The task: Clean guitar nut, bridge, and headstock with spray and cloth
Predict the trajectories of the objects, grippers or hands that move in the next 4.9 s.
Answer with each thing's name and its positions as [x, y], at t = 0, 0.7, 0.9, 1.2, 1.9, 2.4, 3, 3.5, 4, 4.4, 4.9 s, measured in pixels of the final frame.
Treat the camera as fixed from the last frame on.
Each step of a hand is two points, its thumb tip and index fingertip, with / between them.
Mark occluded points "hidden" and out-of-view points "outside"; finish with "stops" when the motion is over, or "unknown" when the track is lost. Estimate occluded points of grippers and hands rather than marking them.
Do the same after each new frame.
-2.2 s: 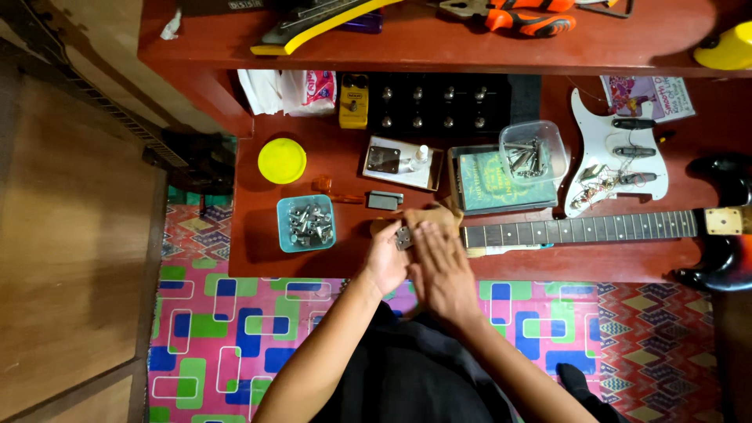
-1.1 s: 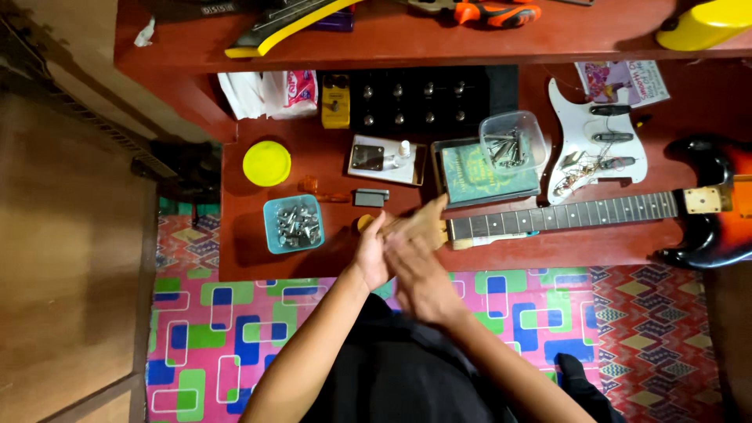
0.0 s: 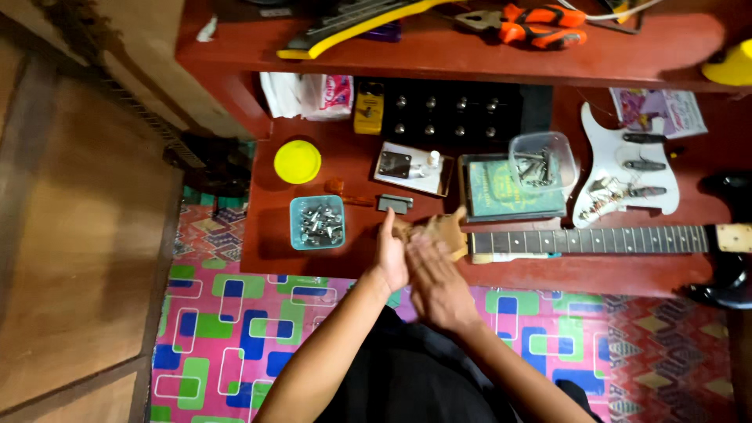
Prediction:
brown cleaning cloth: [435, 230] [445, 229] [437, 224] [439, 227] [435, 219] [429, 215] [459, 224] [434, 227] [438, 216] [442, 226] [443, 227]
chrome guitar bridge: hidden hidden hidden hidden [430, 242] [425, 228] [414, 227] [415, 231] stops
left hand: [392, 207]/[436, 218] [390, 208]/[431, 225] [391, 204]/[438, 216] [384, 206]/[433, 218] [398, 203]/[440, 218] [440, 228]/[428, 226] [423, 229]/[423, 210] [418, 219]/[426, 230] [409, 211]/[433, 220] [421, 219]/[437, 225] [410, 216]/[429, 227]
right hand: [412, 275]/[411, 240] [430, 275]/[421, 241] [426, 278]/[413, 245] [429, 277]/[412, 249] [427, 254]/[434, 228] [439, 235]/[443, 233] [447, 240]/[449, 234] [405, 278]/[400, 252] [423, 262]/[429, 230] [416, 269]/[411, 233] [410, 270]/[407, 241]

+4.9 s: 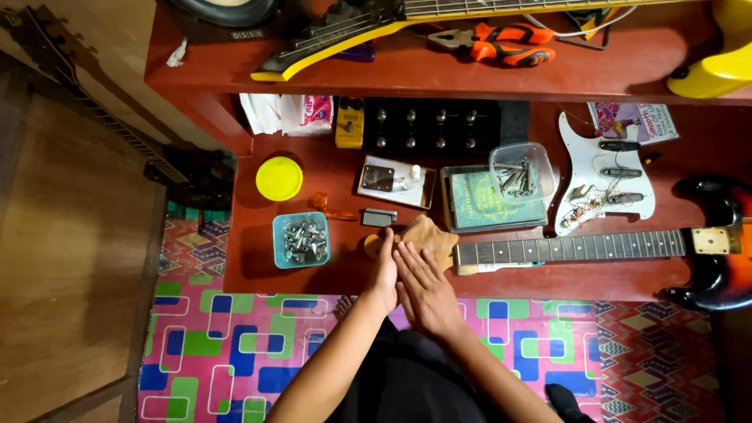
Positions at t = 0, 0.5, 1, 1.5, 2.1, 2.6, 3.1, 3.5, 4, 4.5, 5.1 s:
brown cleaning cloth: [428, 237] [419, 230] [420, 232] [426, 235] [418, 240] [394, 254] [386, 253] [381, 254] [394, 246] [383, 251] [395, 252]
chrome guitar bridge: [398, 247] [397, 247] [394, 246] [395, 242] [405, 249] [409, 246] [412, 244] [415, 241] hidden hidden hidden
left hand: [395, 228]/[415, 237] [380, 220]/[409, 225] [402, 208]/[400, 232] [386, 222]/[422, 238] [400, 225]/[387, 248] [394, 229]/[412, 230] [369, 220]/[410, 224] [358, 218]/[424, 214] [352, 221]/[422, 211] [349, 218]/[421, 212] [357, 220]/[411, 221]
right hand: [396, 283]/[392, 254] [410, 276]/[414, 244] [400, 277]/[399, 248] [408, 283]/[398, 246] [421, 265]/[427, 244] [397, 283]/[396, 258] [389, 295]/[392, 260] [383, 306]/[389, 266] [400, 290]/[406, 251] [387, 302]/[390, 261] [397, 298]/[406, 259]

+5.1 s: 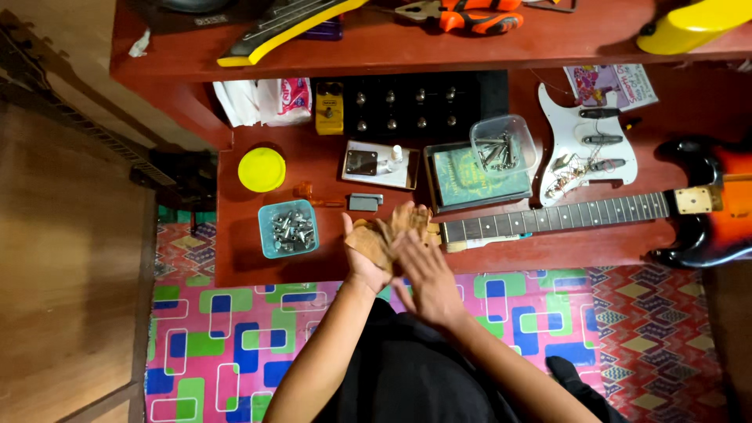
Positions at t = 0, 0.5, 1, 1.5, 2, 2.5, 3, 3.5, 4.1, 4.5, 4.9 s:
brown cleaning cloth: [381, 240] [383, 246] [388, 240] [395, 243] [409, 221] [432, 222] [401, 228] [401, 240] [398, 244] [406, 238] [397, 234]
chrome guitar bridge: hidden [409, 228] [406, 230] [403, 232] [399, 233] [396, 231] [404, 250] [410, 266] [393, 254] [383, 247] hidden
left hand: [340, 210]/[394, 208] [377, 199]/[415, 198] [347, 215]/[413, 205] [387, 212]/[428, 210] [417, 238]/[408, 226] [394, 227]/[405, 212] [382, 230]/[407, 229] [380, 238]/[405, 240] [377, 227]/[398, 232] [370, 227]/[396, 227] [376, 227]/[405, 227]
right hand: [386, 284]/[392, 245] [387, 300]/[383, 262] [392, 285]/[392, 249] [401, 271]/[395, 247] [420, 238]/[425, 229] [448, 218]/[449, 222] [404, 260]/[409, 233] [404, 279]/[401, 229] [421, 273]/[407, 257] [418, 272]/[407, 254] [412, 271]/[405, 243]

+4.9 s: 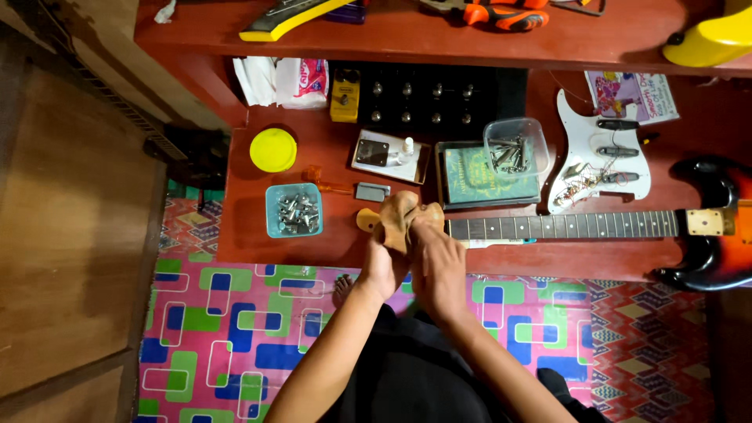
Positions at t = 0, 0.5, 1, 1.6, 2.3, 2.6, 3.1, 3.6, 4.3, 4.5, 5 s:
brown cleaning cloth: [404, 220] [404, 217] [421, 209] [399, 225] [380, 232] [371, 231] [370, 224] [359, 235] [369, 248] [374, 283] [424, 224]
chrome guitar bridge: hidden hidden hidden [412, 227] [407, 226] [402, 223] [397, 209] [391, 219] [376, 223] [380, 216] [424, 196]
left hand: [385, 209]/[414, 213] [397, 206]/[419, 203] [401, 198]/[414, 201] [389, 200]/[412, 200] [374, 200]/[407, 195] [376, 193]/[386, 191] [344, 194]/[400, 180] [344, 196]/[395, 185] [380, 218]/[381, 191] [385, 209]/[383, 181] [428, 181]/[428, 192]
right hand: [416, 259]/[412, 229] [396, 257]/[396, 229] [425, 236]/[434, 211] [391, 260]/[388, 250] [382, 266]/[389, 236] [371, 279]/[379, 242] [381, 261]/[383, 228] [363, 279]/[366, 247] [388, 278]/[392, 278] [407, 285]/[398, 285] [412, 210]/[413, 208]

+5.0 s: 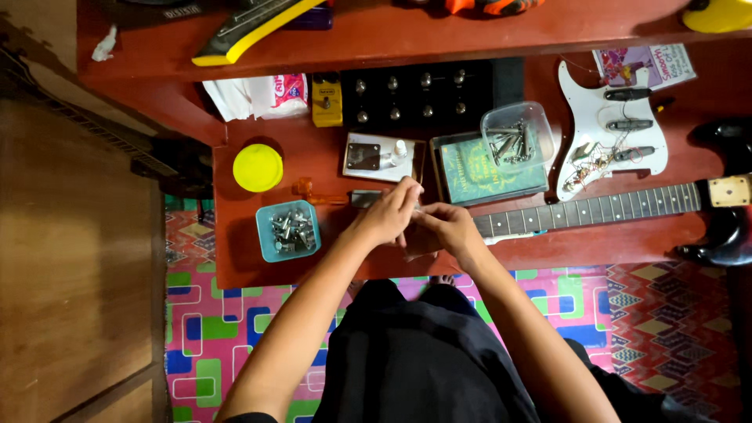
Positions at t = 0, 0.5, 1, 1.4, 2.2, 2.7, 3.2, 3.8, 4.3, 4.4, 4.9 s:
brown cleaning cloth: [421, 239] [419, 224] [401, 224] [409, 230] [403, 223] [374, 209] [355, 224] stops
square metal neck plate: [364, 156] [364, 156] [364, 156] [364, 156] [372, 158] [371, 157] [353, 151] [354, 187] [384, 207] [386, 211] [391, 231]
small clear spray bottle: [396, 154] [396, 154] [396, 154] [396, 154] [396, 154] [396, 154] [396, 154] [420, 176] [404, 224] [404, 225] [419, 234]
left hand: [421, 189]/[423, 199] [409, 198]/[409, 187] [401, 197]/[403, 192] [400, 198]/[401, 191] [372, 171]/[377, 152] [373, 172]/[370, 144] [365, 152]/[365, 146] [362, 191]/[360, 172] [352, 189]/[388, 181] [354, 193]/[391, 186] [384, 213]/[392, 195]
right hand: [407, 219]/[408, 215] [425, 204]/[439, 207] [403, 220]/[414, 200] [407, 216]/[410, 197] [406, 219]/[411, 200] [383, 210]/[387, 197] [397, 182]/[416, 168] [416, 189]/[420, 158] [397, 248]/[399, 208] [396, 247]/[396, 210] [411, 260]/[413, 217]

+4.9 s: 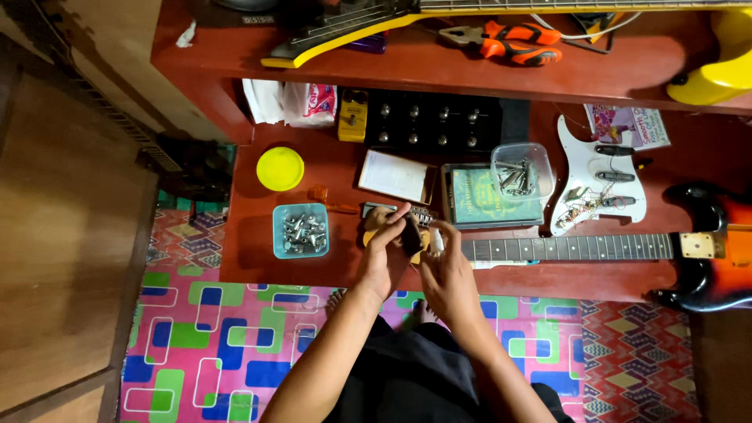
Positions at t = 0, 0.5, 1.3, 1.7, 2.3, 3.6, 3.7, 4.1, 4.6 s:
brown cleaning cloth: [378, 220] [378, 220] [378, 220] [389, 228] [411, 244] [401, 237] [398, 242] [392, 229] [382, 238]
square metal neck plate: [410, 235] [404, 243] [370, 257] [366, 256] [397, 271] hidden hidden hidden hidden
small clear spray bottle: [436, 241] [412, 253] [409, 166] [399, 163] stops
left hand: [403, 220]/[411, 205] [390, 214]/[414, 207] [357, 237]/[381, 224] [351, 238]/[375, 225] [396, 243]/[402, 247] [368, 217]/[407, 214] [370, 231]/[404, 225] [365, 214]/[398, 218] [368, 212]/[397, 213]
right hand: [425, 265]/[431, 225] [404, 271]/[402, 240] [397, 163]/[407, 156] [403, 228]/[425, 224] [429, 239]/[434, 225] [392, 291]/[382, 263] [390, 296]/[383, 264] [372, 292]/[384, 247] [377, 298]/[381, 255]

